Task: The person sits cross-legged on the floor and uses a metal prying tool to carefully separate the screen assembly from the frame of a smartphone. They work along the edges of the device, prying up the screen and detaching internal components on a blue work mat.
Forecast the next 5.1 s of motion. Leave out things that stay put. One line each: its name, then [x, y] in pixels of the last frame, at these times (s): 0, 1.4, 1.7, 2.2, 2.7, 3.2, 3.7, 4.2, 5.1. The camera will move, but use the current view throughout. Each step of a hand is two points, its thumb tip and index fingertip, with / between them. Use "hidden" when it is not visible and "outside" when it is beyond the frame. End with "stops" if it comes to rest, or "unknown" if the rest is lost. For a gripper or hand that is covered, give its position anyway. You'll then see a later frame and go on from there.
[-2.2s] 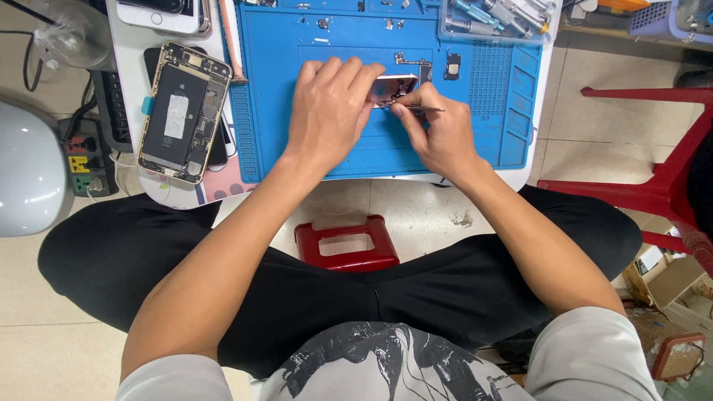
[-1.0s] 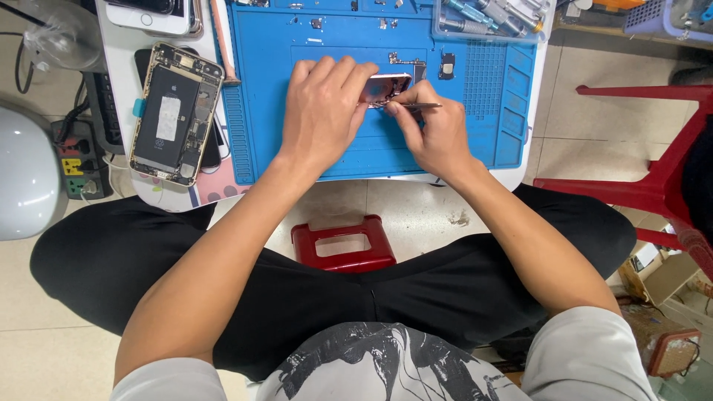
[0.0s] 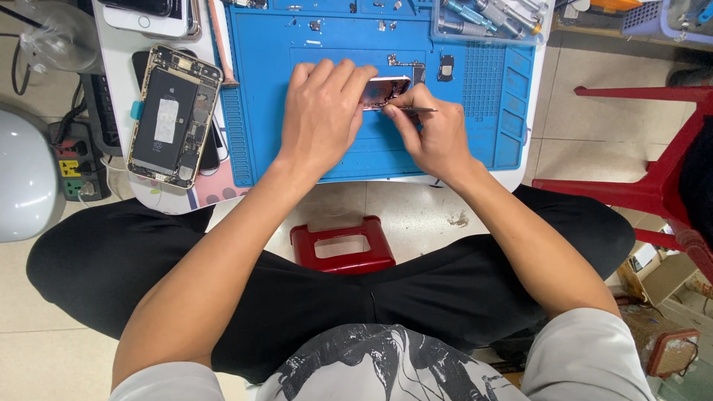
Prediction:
metal tweezers: [409, 109] [410, 114] [466, 126] [534, 105] [537, 104] [535, 107] [501, 115] [501, 104] [501, 104]
gray precision screwdriver: [494, 14] [494, 14] [494, 14] [494, 14] [494, 14] [494, 14] [494, 14] [494, 14] [509, 6]
right hand: [391, 108]/[395, 109] [391, 113]/[397, 112] [438, 127]/[441, 122] [504, 101]/[503, 106] [506, 98]/[505, 103] [512, 98]/[512, 93] [508, 118]/[497, 109] [545, 26]/[539, 20] [526, 15]/[531, 7]

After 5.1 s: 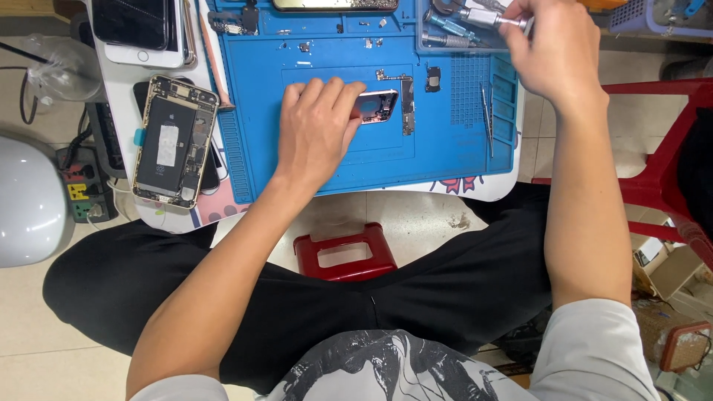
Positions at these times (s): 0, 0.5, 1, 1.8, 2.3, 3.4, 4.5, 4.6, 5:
gray precision screwdriver: [490, 19] [429, 98] [386, 105] [388, 105] [386, 104] [374, 107] stops
right hand: [507, 26]/[512, 19] [436, 81]/[436, 84] [384, 95]/[396, 95] [386, 96]/[396, 94] [385, 94]/[396, 93] [384, 90]/[375, 82] [391, 93]/[378, 79] [373, 87]/[379, 84] [391, 91]/[377, 82]

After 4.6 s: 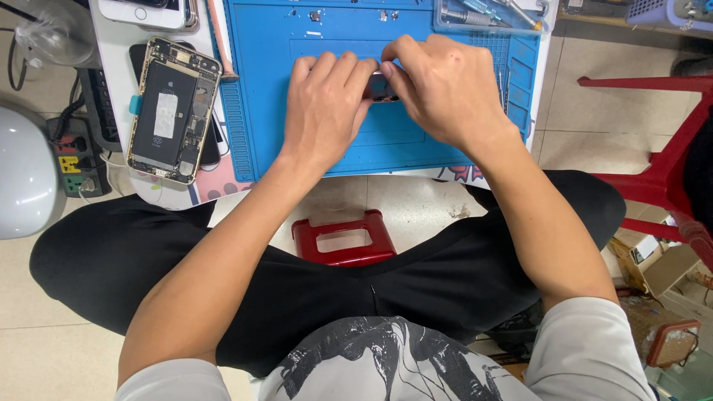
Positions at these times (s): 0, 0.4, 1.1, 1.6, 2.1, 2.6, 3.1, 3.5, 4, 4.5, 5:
metal tweezers: [502, 90] [502, 90] [502, 90] [502, 90] [502, 90] [502, 90] [502, 90] [502, 90] [503, 130] [460, 116] [427, 109]
gray precision screwdriver: [393, 82] [395, 83] [397, 83] [401, 85] [471, 57] outside outside [509, 9] stops
right hand: [390, 61]/[397, 58] [409, 66]/[395, 55] [396, 79]/[396, 64] [403, 88]/[399, 69] [451, 57]/[474, 52] outside/[544, 2] [503, 8]/[513, 1] [498, 80]/[517, 66] [520, 114]/[503, 101] [425, 110]/[417, 101] [405, 107]/[403, 104]

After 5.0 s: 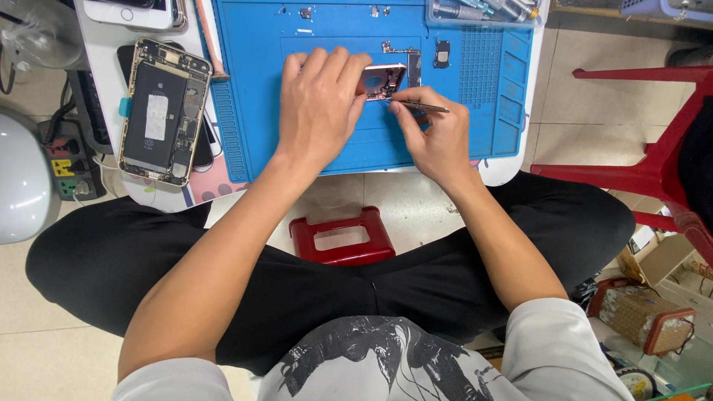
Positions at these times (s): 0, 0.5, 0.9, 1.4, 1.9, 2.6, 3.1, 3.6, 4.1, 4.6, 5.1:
metal tweezers: [418, 105] [416, 104] [415, 105] [530, 72] [530, 77] [533, 74] [446, 80] [441, 80] [436, 78] [438, 75] [456, 72]
right hand: [396, 103]/[394, 100] [394, 101]/[393, 98] [394, 101]/[392, 98] [499, 66]/[492, 68] [504, 74]/[497, 74] [497, 68]/[494, 68] [415, 81]/[412, 79] [409, 81]/[406, 80] [408, 81]/[403, 81] [407, 82]/[402, 85] [424, 79]/[420, 79]

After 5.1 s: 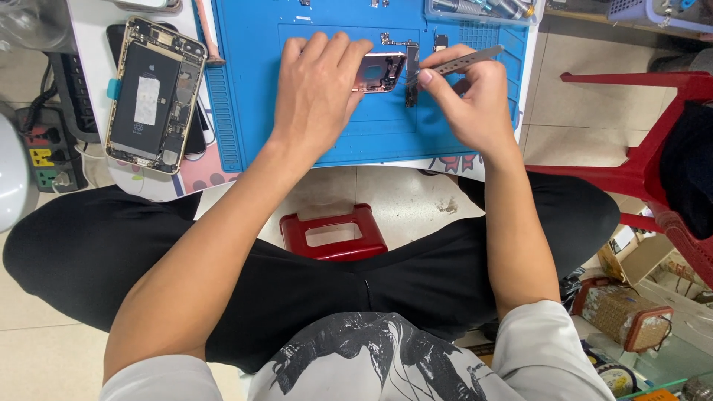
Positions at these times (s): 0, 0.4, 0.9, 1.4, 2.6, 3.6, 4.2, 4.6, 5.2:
rose-gold phone housing: [361, 72] [354, 59] [345, 54] [352, 64] [360, 72] [362, 69] [360, 67] [356, 70] [353, 70]
metal tweezers: [458, 63] [502, 55] [430, 79] [414, 64] [536, 31] [503, 51] stops
gray precision screwdriver: outside outside outside outside outside outside outside [388, 42] [354, 57]
left hand: [361, 85]/[366, 44] [350, 67]/[359, 29] [341, 78]/[332, 56] [310, 90]/[286, 34] [323, 81]/[316, 59] [326, 82]/[317, 61] [325, 80]/[317, 57] [321, 80]/[316, 58] [314, 82]/[314, 60]
right hand: [424, 71]/[420, 71] [477, 44]/[466, 36] [384, 62]/[400, 62] [385, 47]/[390, 61] [528, 47]/[547, 17] outside outside [396, 26]/[395, 34] [358, 52]/[363, 56]

